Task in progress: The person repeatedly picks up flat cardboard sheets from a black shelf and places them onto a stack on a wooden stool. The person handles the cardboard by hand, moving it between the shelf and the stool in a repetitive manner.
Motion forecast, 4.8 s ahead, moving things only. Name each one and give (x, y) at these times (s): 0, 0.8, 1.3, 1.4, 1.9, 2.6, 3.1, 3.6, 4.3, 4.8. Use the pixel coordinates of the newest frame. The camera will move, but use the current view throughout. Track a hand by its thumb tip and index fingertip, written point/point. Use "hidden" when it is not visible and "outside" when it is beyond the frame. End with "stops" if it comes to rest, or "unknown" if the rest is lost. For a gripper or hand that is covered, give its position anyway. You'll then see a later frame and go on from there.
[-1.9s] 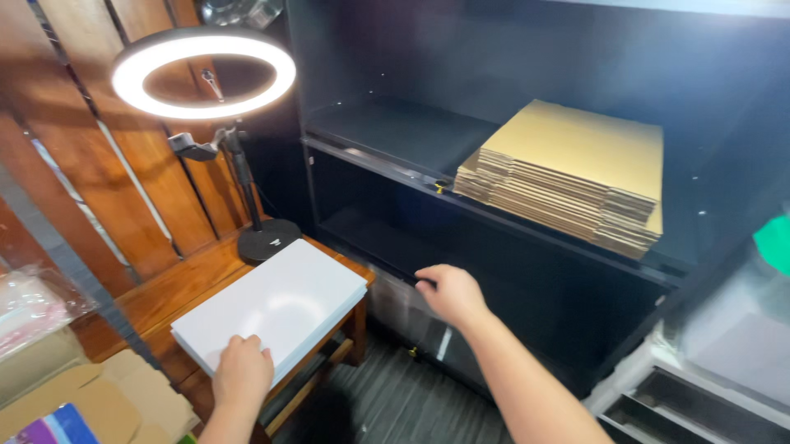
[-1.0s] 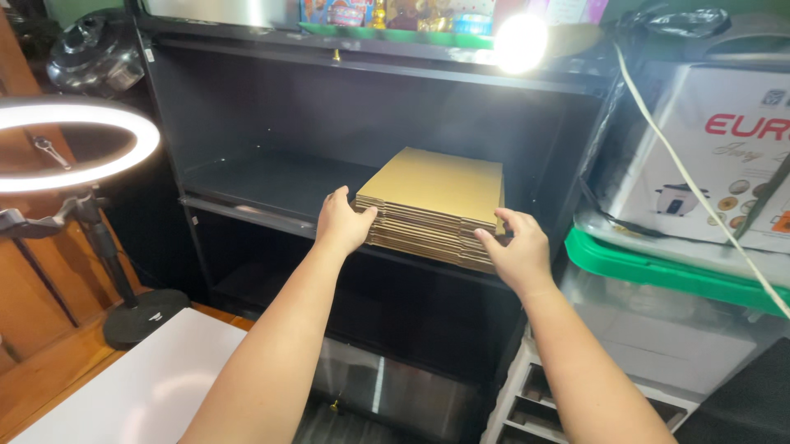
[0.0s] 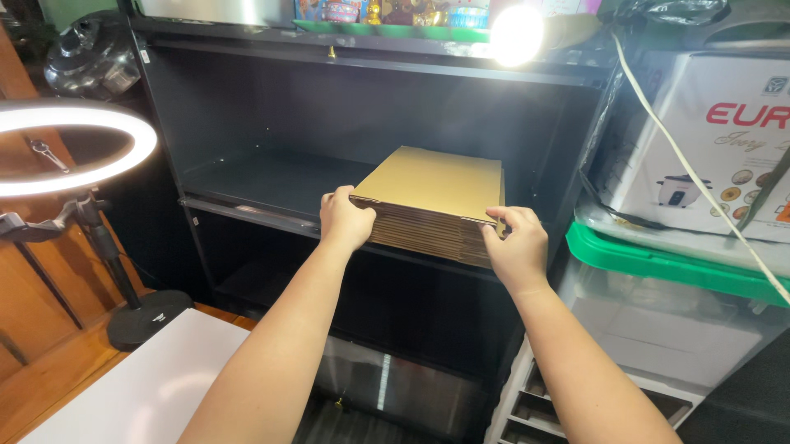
flat brown cardboard sheet: (436, 183) (396, 200) (388, 206) (390, 206) (380, 214) (255, 248) (154, 323) (146, 371) (146, 390) (149, 390)
left hand: (370, 214)/(351, 193) (366, 224)/(321, 219) (345, 242)/(304, 228) (337, 243)/(299, 227) (310, 253)/(280, 233) (164, 323)/(129, 300) (67, 432)/(11, 422) outside outside outside
right hand: (488, 227)/(489, 211) (403, 251)/(399, 248) (459, 221)/(463, 206) (491, 214)/(502, 203) (495, 222)/(499, 219) (382, 248)/(389, 238) (286, 289)/(292, 276) (259, 324)/(263, 313) (255, 341)/(261, 330) (255, 347)/(262, 336)

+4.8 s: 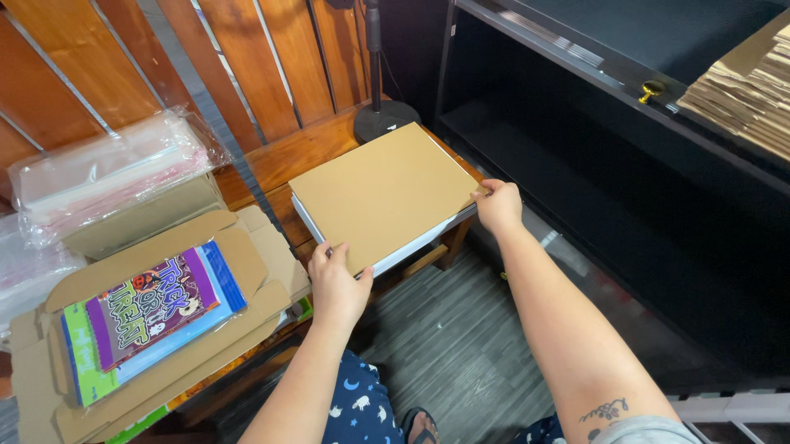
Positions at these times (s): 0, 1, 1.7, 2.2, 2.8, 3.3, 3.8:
left hand: (370, 272)/(345, 247) (379, 263)/(367, 250) stops
right hand: (473, 195)/(482, 186) (416, 236)/(425, 223) (413, 249)/(426, 229) stops

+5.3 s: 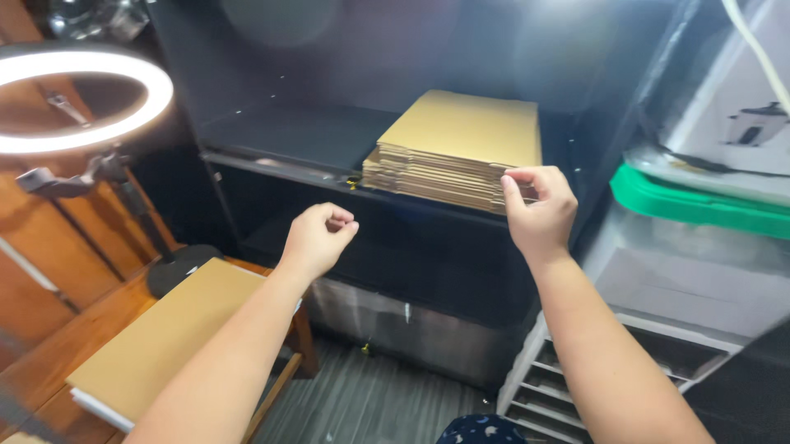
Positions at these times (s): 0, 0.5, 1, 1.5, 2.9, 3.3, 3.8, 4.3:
flat brown cardboard sheet: (469, 127) (469, 127) (465, 128) (460, 138) (421, 160) (414, 165) (375, 179) (288, 207)
left hand: (353, 227)/(352, 221) (408, 164)/(386, 132) (410, 171)/(392, 139) (391, 172)/(375, 148) (366, 182)/(327, 167) (337, 188)/(312, 165) (291, 203)/(275, 178) (180, 258)/(161, 229)
right hand: (506, 178)/(508, 174) (511, 177)/(525, 153) (510, 173)/(527, 153) (518, 180)/(526, 165) (519, 160)/(540, 139) (528, 168)/(543, 160) (491, 183)/(497, 176) (407, 205)/(412, 193)

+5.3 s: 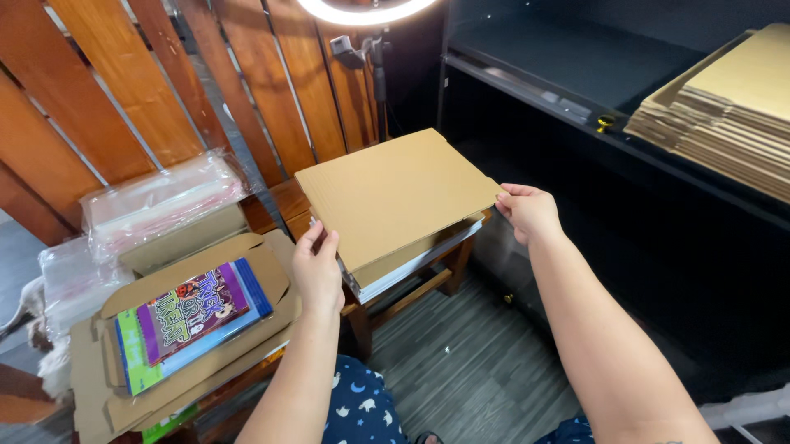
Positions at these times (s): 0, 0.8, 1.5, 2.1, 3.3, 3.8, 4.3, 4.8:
flat brown cardboard sheet: (395, 195) (385, 204) (390, 208) (392, 210) (396, 207) (398, 213) (404, 216) (497, 222)
left hand: (335, 233)/(320, 222) (358, 259)/(334, 243) (360, 267)/(334, 251) (361, 271)/(336, 254) (371, 272)/(364, 267) (371, 278)/(361, 273) (386, 263)/(374, 251) (535, 188)/(534, 179)
right hand: (501, 193)/(506, 185) (478, 208)/(480, 201) (472, 217)/(480, 210) (472, 219)/(481, 212) (477, 236)/(467, 222) (476, 247)/(467, 224) (503, 241)/(503, 223) outside

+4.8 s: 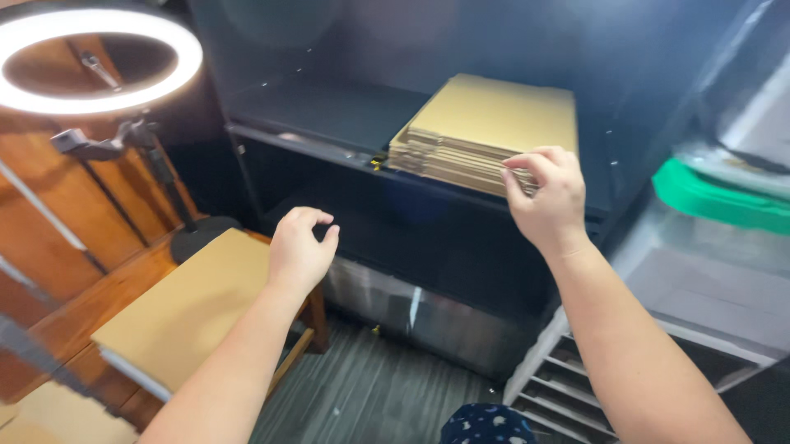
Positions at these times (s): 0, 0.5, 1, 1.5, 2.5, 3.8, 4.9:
flat brown cardboard sheet: (500, 117) (500, 117) (501, 112) (497, 115) (475, 135) (445, 164) (252, 226)
left hand: (333, 228)/(331, 220) (426, 150)/(412, 126) (443, 145)/(427, 122) (440, 148)/(429, 124) (418, 167)/(376, 151) (376, 182)/(338, 153) (165, 291)/(120, 272)
right hand: (505, 174)/(506, 167) (548, 161)/(568, 136) (540, 160)/(559, 145) (551, 165)/(557, 147) (516, 195)/(511, 190) (578, 170)/(580, 170) (383, 204)/(385, 195)

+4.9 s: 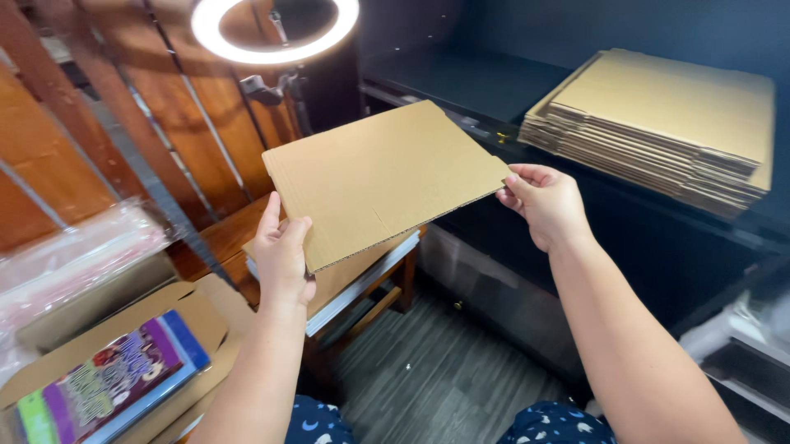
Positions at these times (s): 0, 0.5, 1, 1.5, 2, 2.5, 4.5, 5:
flat brown cardboard sheet: (377, 179) (329, 210) (327, 232) (329, 236) (328, 239) (327, 235) (324, 243) (324, 243)
left hand: (307, 221)/(275, 199) (276, 252)/(248, 240) (310, 277)/(265, 267) (316, 279)/(270, 269) (317, 284)/(271, 275) (328, 278)/(307, 259) (328, 285)/(308, 271) (329, 283)/(309, 269)
right hand: (506, 176)/(508, 168) (433, 198)/(433, 190) (412, 217)/(414, 210) (411, 224)/(413, 218) (408, 228)/(409, 222) (367, 258)/(369, 237) unknown

